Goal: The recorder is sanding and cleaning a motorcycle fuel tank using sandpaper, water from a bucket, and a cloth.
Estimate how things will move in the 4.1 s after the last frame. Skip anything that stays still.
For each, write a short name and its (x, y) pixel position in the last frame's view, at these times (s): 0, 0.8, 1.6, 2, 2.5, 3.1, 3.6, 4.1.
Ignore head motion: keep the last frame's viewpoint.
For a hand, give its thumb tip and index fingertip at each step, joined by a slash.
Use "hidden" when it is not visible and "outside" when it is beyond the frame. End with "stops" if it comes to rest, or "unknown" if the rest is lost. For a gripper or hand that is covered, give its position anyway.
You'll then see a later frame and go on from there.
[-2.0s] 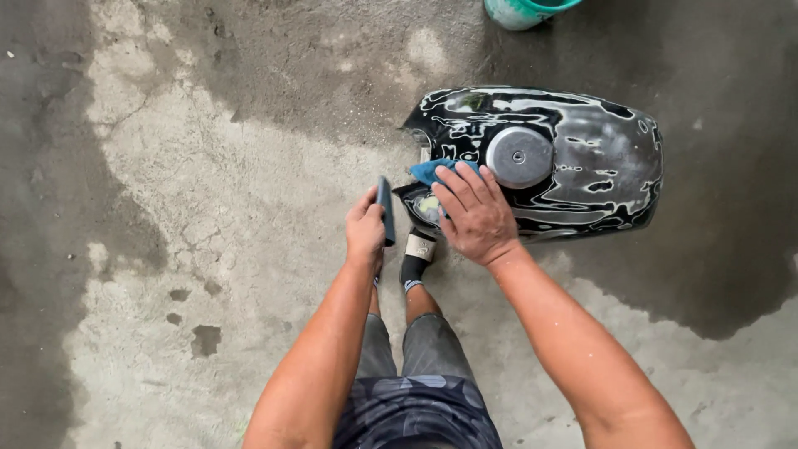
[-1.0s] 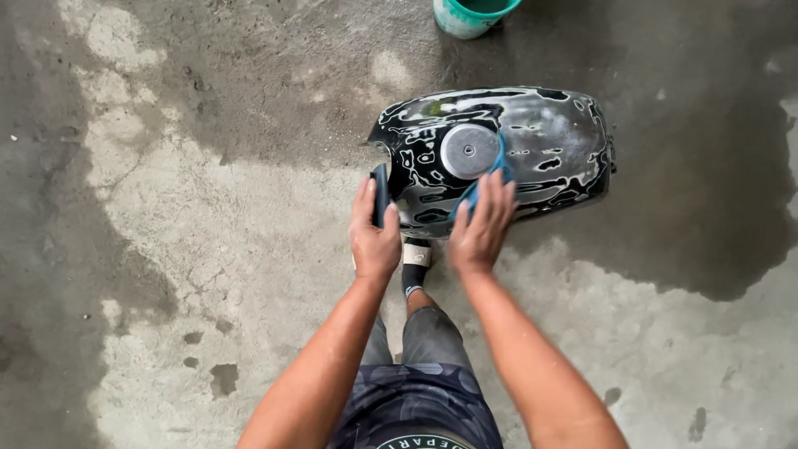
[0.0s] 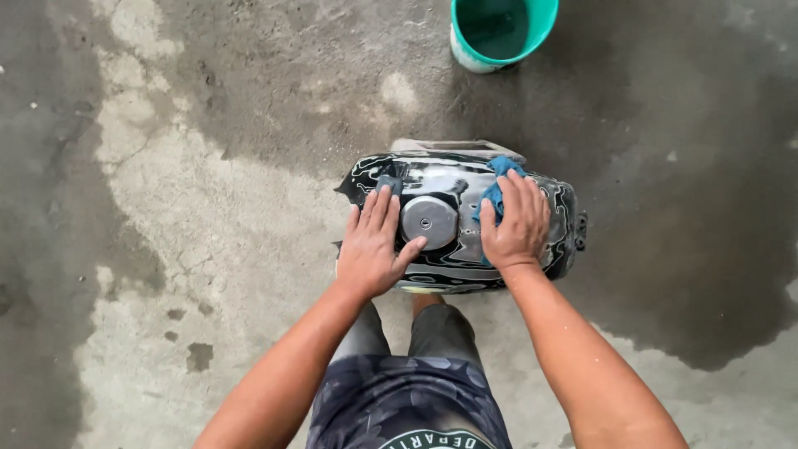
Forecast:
dark gray folded sandpaper: (389, 190) (416, 159) (401, 156) (394, 158) (393, 165) (426, 236) (465, 307) (543, 323)
blue cloth: (497, 185) (518, 188) (515, 189) (518, 188) (516, 189) (474, 260) (493, 357) (571, 367)
left hand: (420, 238)/(388, 194) (486, 212)/(445, 160) (400, 171)/(400, 154) (382, 169)/(379, 148) (385, 175)/(382, 148) (419, 240)/(433, 213) (447, 297)/(466, 294) (522, 341)/(537, 307)
right hand: (484, 205)/(500, 181) (497, 206)/(520, 185) (498, 206)/(520, 185) (499, 206)/(520, 184) (496, 208)/(518, 186) (487, 225)/(490, 229) (485, 323)/(479, 297) (558, 333)/(541, 305)

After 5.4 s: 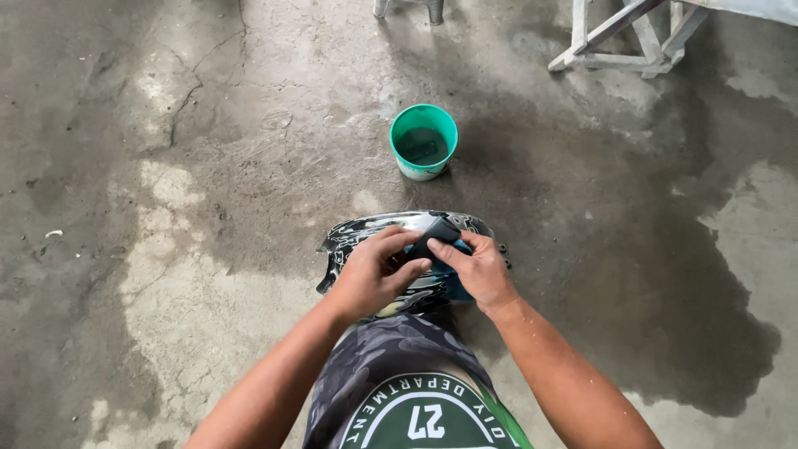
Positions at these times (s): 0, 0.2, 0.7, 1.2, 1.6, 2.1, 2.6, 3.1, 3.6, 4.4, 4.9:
dark gray folded sandpaper: (433, 239) (425, 249) (350, 270) (312, 267) (370, 218) (418, 210) (420, 210) (407, 211) (390, 205) (385, 209) (407, 203)
blue cloth: (459, 274) (449, 277) (455, 247) (362, 214) (454, 212) stops
left hand: (427, 265)/(424, 241) (413, 262)/(417, 246) (347, 280)/(344, 275) (311, 272)/(308, 263) (358, 223)/(363, 212) (438, 227)/(419, 207) (442, 233)/(423, 205) (429, 237)/(408, 211) (417, 224)/(396, 203) (426, 230)/(388, 209) (445, 233)/(405, 202)
right hand: (435, 245)/(429, 242) (431, 247)/(427, 242) (453, 223)/(452, 224) (367, 226)/(368, 220) (449, 218)/(454, 209) stops

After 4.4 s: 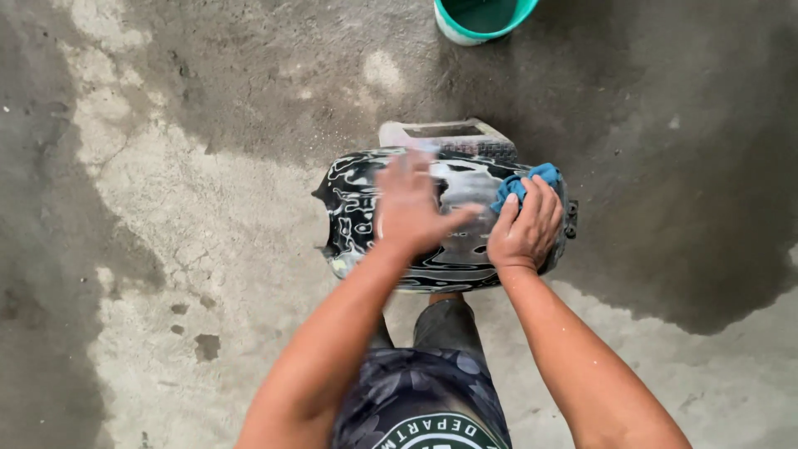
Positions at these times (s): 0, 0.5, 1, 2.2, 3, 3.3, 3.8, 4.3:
dark gray folded sandpaper: (420, 153) (457, 152) (443, 149) (486, 192) stops
left hand: (480, 210)/(426, 154) (509, 222)/(454, 151) (500, 215)/(445, 155) (435, 200)/(384, 155) (440, 201)/(406, 163) (421, 197)/(389, 163) (412, 198)/(382, 164) (415, 189)/(388, 164)
right hand: (512, 194)/(525, 178) (512, 195)/(527, 180) (511, 194)/(525, 177) (492, 196)/(527, 179) stops

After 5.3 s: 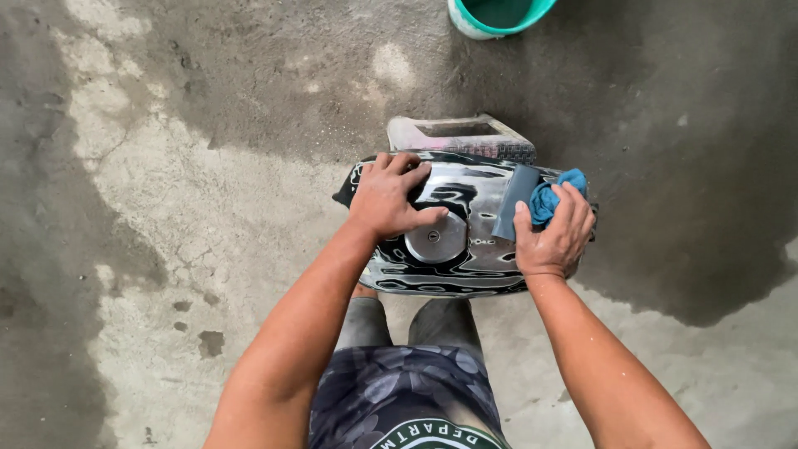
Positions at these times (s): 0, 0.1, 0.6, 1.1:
left hand: (441, 217)/(428, 167) (437, 216)/(422, 167) (442, 217)/(414, 168) (461, 241)/(433, 192)

